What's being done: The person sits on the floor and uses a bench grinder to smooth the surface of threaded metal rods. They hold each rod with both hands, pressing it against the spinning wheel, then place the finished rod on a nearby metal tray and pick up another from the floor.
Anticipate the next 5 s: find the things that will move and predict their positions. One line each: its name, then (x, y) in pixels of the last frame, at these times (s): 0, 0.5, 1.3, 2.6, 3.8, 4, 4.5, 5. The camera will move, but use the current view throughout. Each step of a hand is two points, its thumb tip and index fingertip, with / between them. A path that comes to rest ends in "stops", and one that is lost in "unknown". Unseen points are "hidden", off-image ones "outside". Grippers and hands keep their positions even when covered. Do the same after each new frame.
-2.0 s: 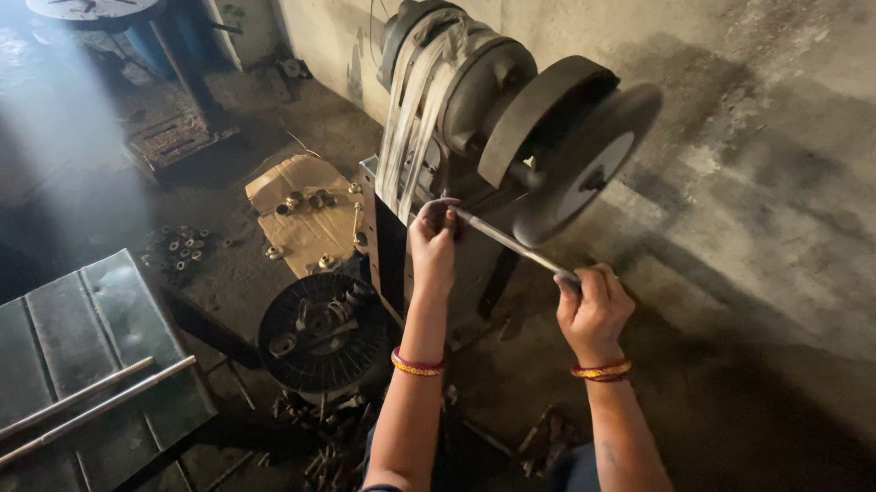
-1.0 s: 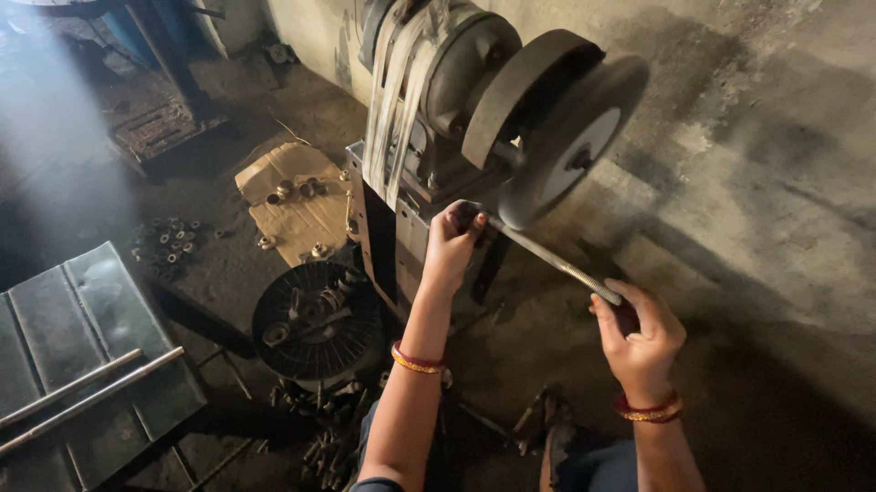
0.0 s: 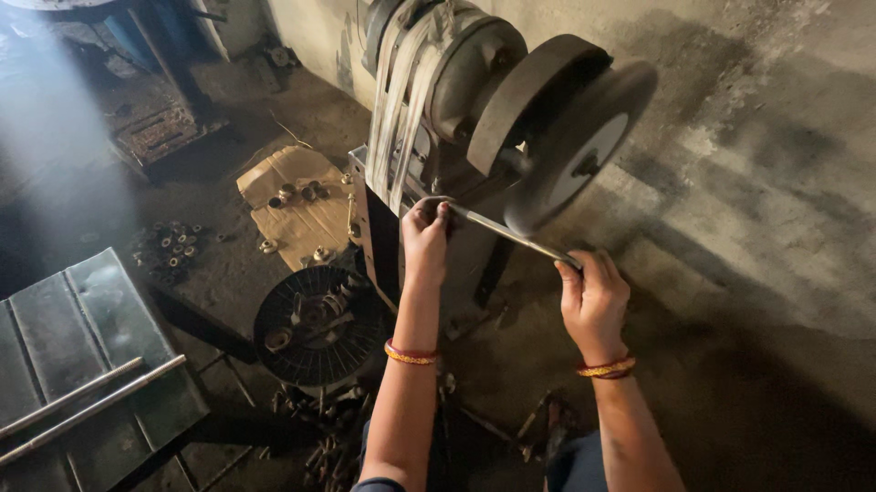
threaded metal rod: (498, 228) (526, 245) (494, 223) (487, 220) (501, 229) (492, 222) (524, 244) (519, 242)
left hand: (446, 203)/(452, 202) (478, 206)/(482, 208) (447, 189)/(451, 187) (437, 182)/(443, 184) (455, 191)/(460, 193) (442, 184)/(447, 186) (480, 204)/(482, 206) (471, 202)/(475, 202)
right hand: (560, 260)/(571, 257) (592, 291)/(605, 293) (547, 261)/(564, 275) (541, 254)/(558, 272) (561, 268)/(578, 286) (546, 258)/(563, 275) (582, 287)/(597, 298) (575, 281)/(590, 287)

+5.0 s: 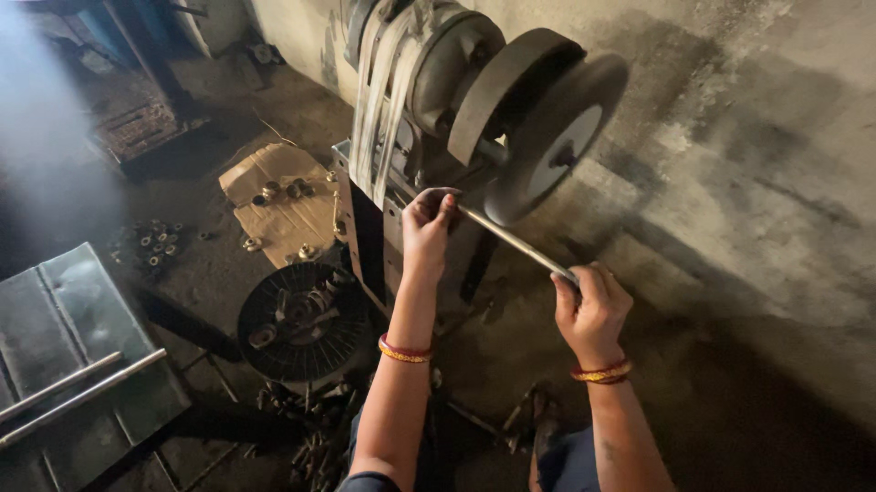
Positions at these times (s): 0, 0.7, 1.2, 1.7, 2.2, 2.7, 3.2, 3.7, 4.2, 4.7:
threaded metal rod: (501, 234) (491, 224) (519, 244) (505, 234) (515, 240) (492, 225) (471, 213) (520, 241) (496, 228) (478, 216)
left hand: (454, 195)/(458, 195) (447, 191)/(453, 186) (478, 205)/(480, 206) (459, 194)/(464, 204) (468, 201)/(475, 205) (446, 190)/(455, 192) (427, 186)/(434, 186) (473, 205)/(475, 208) (448, 191)/(453, 195) (423, 179)/(429, 183)
right hand: (554, 270)/(569, 276) (546, 264)/(564, 262) (576, 289)/(593, 291) (566, 280)/(578, 268) (577, 285)/(584, 281) (550, 259)/(558, 264) (535, 242)/(543, 251) (586, 278)/(590, 275) (553, 270)/(567, 265) (529, 252)/(547, 250)

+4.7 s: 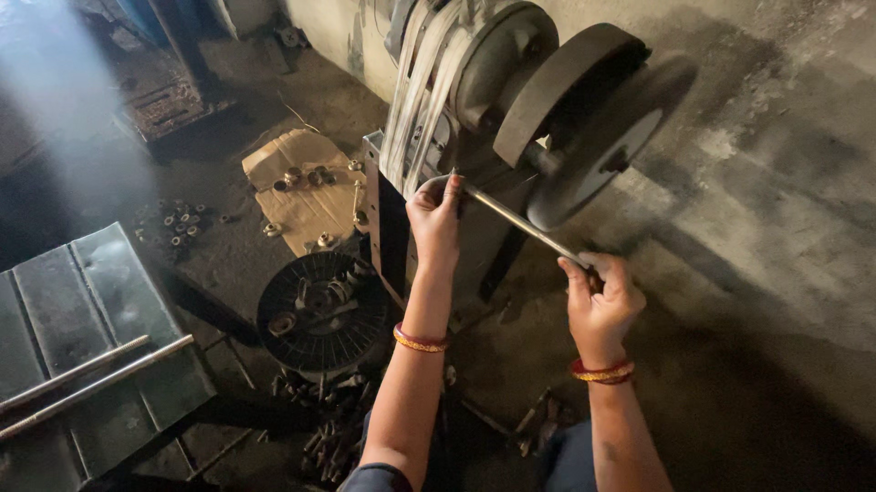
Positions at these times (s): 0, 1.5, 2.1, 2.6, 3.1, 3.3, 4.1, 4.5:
threaded metal rod: (512, 217) (515, 219) (538, 235) (530, 229) (513, 215) (530, 228) (543, 250) (539, 256)
left hand: (456, 176)/(461, 179) (468, 174)/(473, 179) (493, 191)/(497, 195) (483, 189)/(488, 187) (462, 180)/(467, 175) (481, 189)/(487, 183) (487, 206)/(494, 209) (477, 222)/(486, 221)
right hand: (565, 258)/(584, 257) (570, 264)/(585, 260) (597, 288)/(615, 285) (588, 278)/(605, 278) (567, 258)/(581, 261) (584, 272)/(598, 275) (619, 298)/(623, 293) (628, 296)/(627, 294)

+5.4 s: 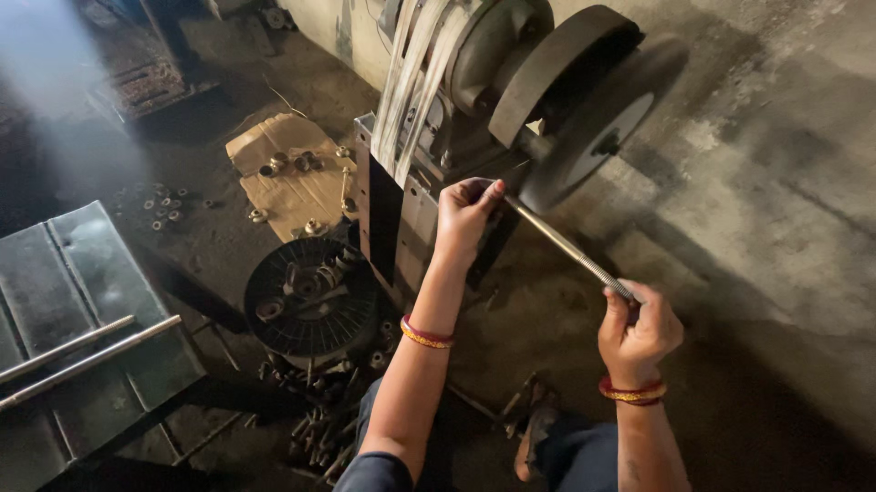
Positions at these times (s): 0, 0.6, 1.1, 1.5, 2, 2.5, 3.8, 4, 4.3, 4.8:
threaded metal rod: (546, 230) (541, 225) (501, 199) (512, 206) (540, 226) (548, 283) (570, 252) (569, 252) (577, 263) (582, 270)
left hand: (502, 182)/(505, 190) (496, 177)/(498, 188) (454, 160)/(459, 165) (466, 167)/(471, 166) (491, 185)/(496, 180) (499, 281)/(505, 273) (555, 232)/(564, 231) (555, 231)/(563, 231) (566, 244)/(572, 239) (574, 252)/(575, 248)
right hand: (608, 284)/(625, 282) (603, 274)/(612, 278) (559, 237)/(570, 244) (571, 250)/(584, 254) (602, 277)/(620, 277) (637, 289)/(642, 285) (594, 275)/(586, 252) (591, 271)/(585, 251) (594, 276)/(591, 264) (596, 281)/(600, 270)

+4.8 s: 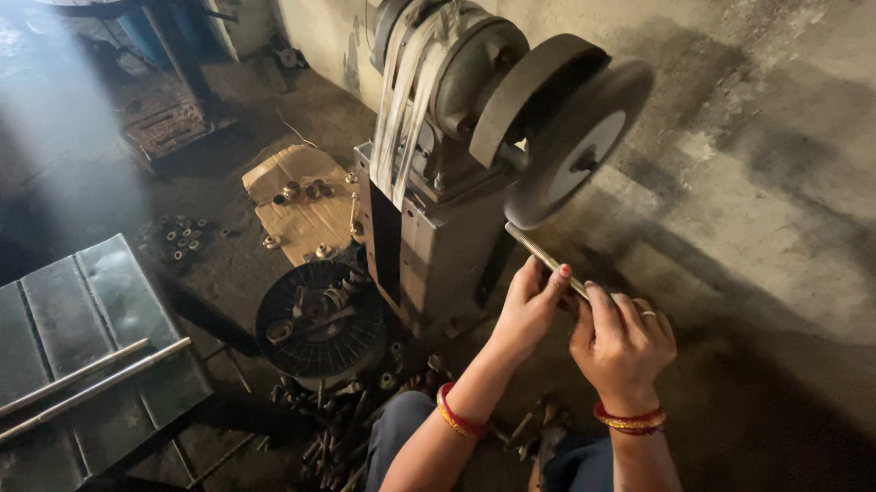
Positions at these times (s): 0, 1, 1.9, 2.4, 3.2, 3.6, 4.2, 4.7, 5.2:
left hand: (566, 266)/(568, 262) (555, 251)/(557, 245) (565, 261)/(564, 267) (558, 256)/(559, 259) (563, 258)/(560, 263) (553, 248)/(551, 252) (553, 248)/(553, 251) (553, 247)/(554, 249) (565, 255)/(564, 258)
right hand: (586, 293)/(588, 282) (578, 288)/(582, 277) (588, 302)/(591, 284) (580, 295)/(584, 284) (579, 298)/(584, 282) (578, 286)/(575, 275) (573, 283)/(577, 276) (567, 281)/(577, 277) (584, 297)/(593, 281)

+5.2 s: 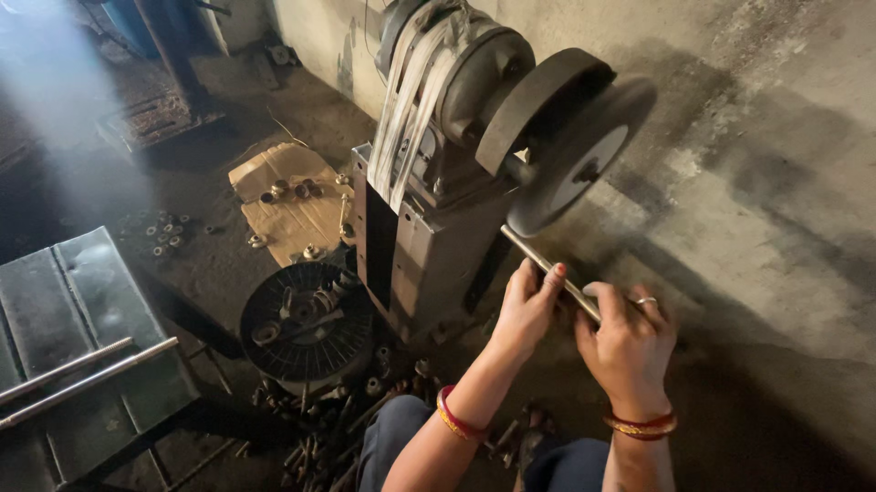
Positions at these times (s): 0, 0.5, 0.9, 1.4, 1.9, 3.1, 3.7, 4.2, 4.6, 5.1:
left hand: (562, 264)/(561, 267) (554, 257)/(557, 264) (553, 257)/(557, 262) (549, 254)/(552, 265) (552, 257)/(556, 272) (568, 275)/(569, 284) (567, 275)/(565, 288) (567, 275)/(567, 285) (560, 268)/(560, 277) (556, 266)/(560, 270)
right hand: (580, 306)/(590, 291) (571, 289)/(586, 288) (587, 295)/(587, 283) (576, 292)/(580, 288) (572, 294)/(585, 295) (580, 309)/(596, 310) (584, 321)/(596, 311) (580, 316)/(595, 314) (572, 309)/(586, 311) (569, 307)/(583, 310)

